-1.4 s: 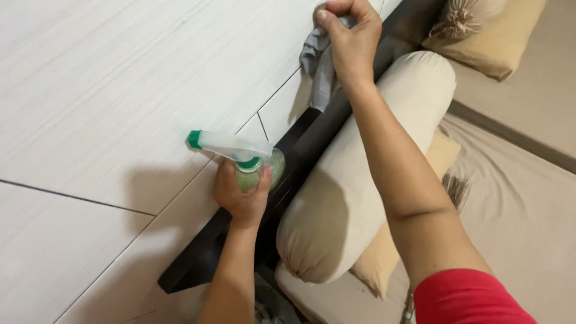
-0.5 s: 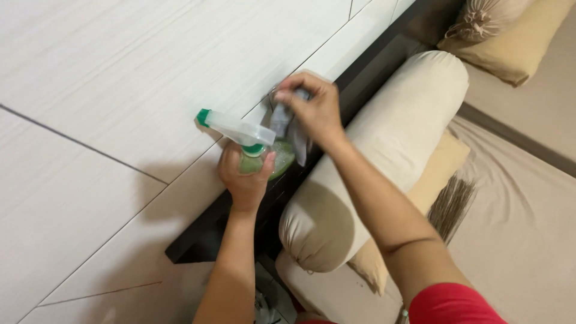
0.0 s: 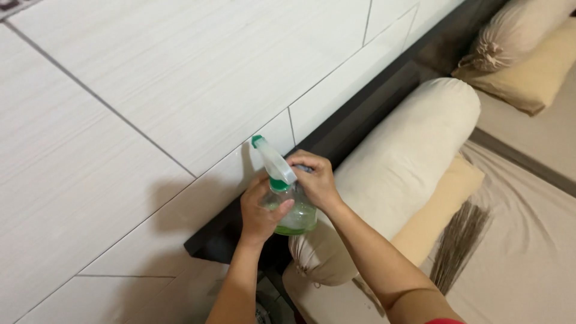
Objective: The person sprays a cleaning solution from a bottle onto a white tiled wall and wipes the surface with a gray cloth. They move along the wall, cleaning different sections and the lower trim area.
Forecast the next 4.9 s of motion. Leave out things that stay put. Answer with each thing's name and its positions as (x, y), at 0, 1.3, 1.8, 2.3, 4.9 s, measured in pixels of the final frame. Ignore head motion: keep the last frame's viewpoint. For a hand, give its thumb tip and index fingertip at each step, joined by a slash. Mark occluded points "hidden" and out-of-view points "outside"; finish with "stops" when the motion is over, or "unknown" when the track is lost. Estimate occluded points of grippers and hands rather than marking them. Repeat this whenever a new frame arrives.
clear spray bottle with green nozzle: (284, 195) (255, 220) (208, 253) (214, 285) outside
small gray cleaning cloth: (304, 168) hidden (167, 129) (255, 47) hidden
left hand: (297, 200)/(282, 181) (267, 221)/(251, 204) (222, 263)/(196, 236) (231, 289)/(208, 263) outside

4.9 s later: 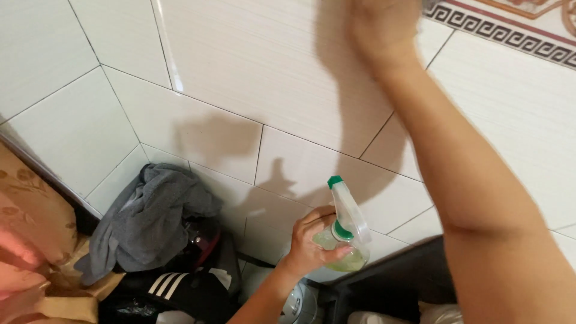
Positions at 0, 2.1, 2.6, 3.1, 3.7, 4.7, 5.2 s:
clear spray bottle with green nozzle: (343, 237) (284, 271) (286, 275) (296, 223) (239, 144) (239, 121) (248, 127)
small gray cleaning cloth: hidden hidden (220, 157) (358, 3) (304, 146) (260, 153) (274, 155)
left hand: (350, 247)/(342, 216) (293, 284)/(277, 252) (292, 288)/(281, 259) (308, 235)/(295, 208) (250, 152)/(247, 135) (244, 134)/(237, 123) (251, 138)/(247, 119)

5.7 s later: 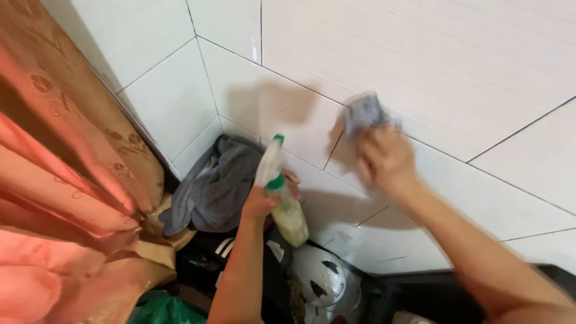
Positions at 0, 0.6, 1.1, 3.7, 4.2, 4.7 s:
clear spray bottle with green nozzle: (282, 198) (296, 232) (324, 249) (241, 99) (243, 102) (240, 107)
small gray cleaning cloth: (367, 119) (318, 240) (347, 244) (266, 88) (263, 88) (261, 93)
left hand: (279, 211)/(295, 174) (302, 245)/(305, 225) (330, 261)/(336, 235) (238, 89)/(248, 60) (240, 94)/(247, 64) (235, 100)/(242, 70)
right hand: (354, 149)/(354, 144) (308, 211)/(310, 202) (347, 192)/(351, 195) (260, 2)/(269, 14) (259, 21)/(268, 31) (250, 19)/(256, 26)

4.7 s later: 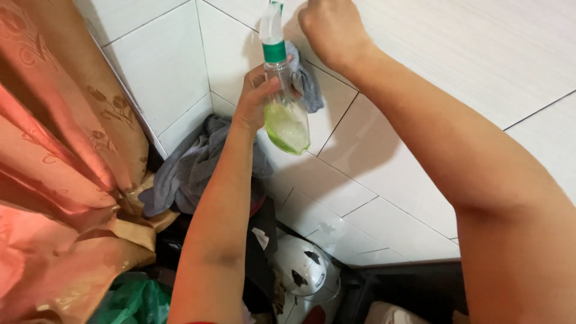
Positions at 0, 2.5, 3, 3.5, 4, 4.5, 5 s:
clear spray bottle with green nozzle: (283, 92) (313, 185) (318, 177) (307, 187) (378, 151) outside (521, 283)
small gray cleaning cloth: (305, 81) (274, 41) (414, 128) (321, 8) (448, 76) outside outside
left hand: (280, 84)/(290, 57) (308, 194)/(331, 159) (313, 181)/(329, 164) (298, 193)/(320, 157) (368, 160)/(393, 128) outside (504, 291)/(554, 273)
right hand: (308, 9)/(311, 17) (288, 34)/(285, 15) (395, 160)/(392, 157) (347, 27)/outside (467, 70)/(477, 57) unknown

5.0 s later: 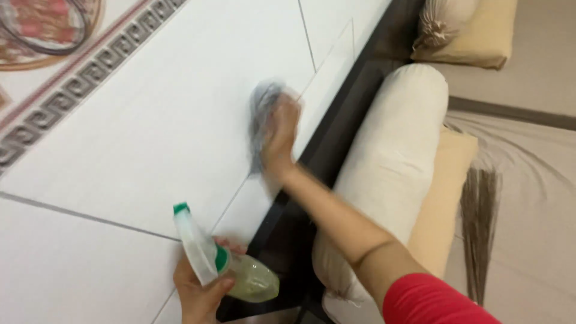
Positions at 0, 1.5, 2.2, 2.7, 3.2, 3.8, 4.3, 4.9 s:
clear spray bottle with green nozzle: (229, 265) outside (273, 303) outside outside (242, 319) (244, 310) (228, 298)
small gray cleaning cloth: (263, 121) (256, 292) (244, 260) (214, 282) (234, 181) (250, 235) (313, 127) (251, 229)
left hand: (237, 280)/(220, 240) outside/(302, 301) (287, 313)/(270, 277) outside outside/(208, 321) outside/(246, 304) (250, 316)/(236, 289) (234, 310)/(208, 266)
right hand: (271, 115)/(268, 109) (284, 287)/(284, 282) (262, 269)/(248, 260) (197, 286)/(197, 285) (260, 185)/(258, 180) (253, 254)/(262, 253) (308, 140)/(315, 141) (248, 266)/(254, 263)

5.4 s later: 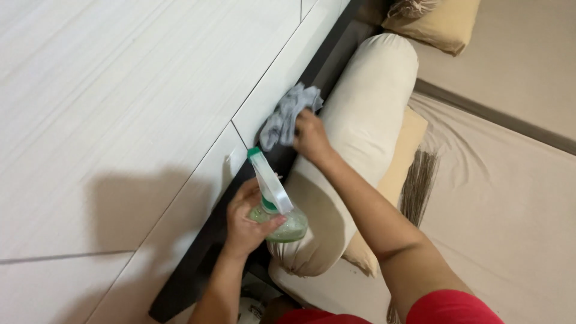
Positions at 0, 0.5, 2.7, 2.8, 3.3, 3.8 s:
clear spray bottle with green nozzle: (276, 210) (306, 175) (292, 151) (296, 139) (315, 221) (261, 292)
small gray cleaning cloth: (288, 115) (303, 102) outside outside (294, 103) (201, 231)
left hand: (293, 218)/(277, 191) (319, 182)/(304, 157) (303, 166)/(293, 135) (306, 147)/(291, 121) (328, 237)/(312, 205) (273, 311)/(254, 279)
right hand: (285, 132)/(287, 124) (283, 121)/(294, 116) outside outside (286, 128)/(288, 130) (203, 247)/(212, 249)

